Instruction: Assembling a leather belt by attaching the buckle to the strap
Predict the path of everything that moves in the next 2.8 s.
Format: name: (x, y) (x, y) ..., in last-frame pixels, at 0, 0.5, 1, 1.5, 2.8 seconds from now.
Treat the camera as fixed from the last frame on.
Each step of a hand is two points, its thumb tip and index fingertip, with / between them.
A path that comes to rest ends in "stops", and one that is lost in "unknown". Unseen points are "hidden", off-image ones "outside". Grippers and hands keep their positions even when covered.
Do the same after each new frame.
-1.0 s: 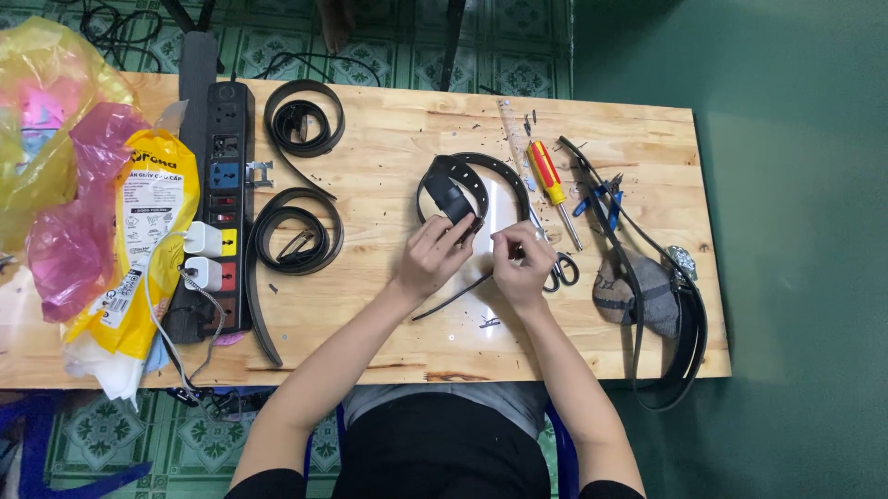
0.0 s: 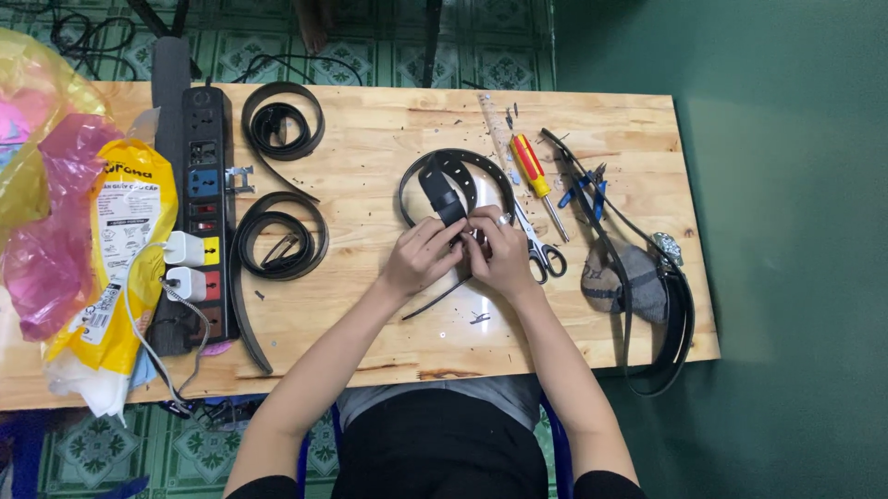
left hand: (460, 238)/(468, 226) (462, 238)/(465, 226) (459, 234)/(462, 216) (435, 215)/(439, 206) (418, 220)/(420, 207)
right hand: (465, 232)/(465, 233) (465, 228)/(468, 230) (461, 229)/(468, 231) (478, 225)/(483, 221) (486, 224)/(499, 207)

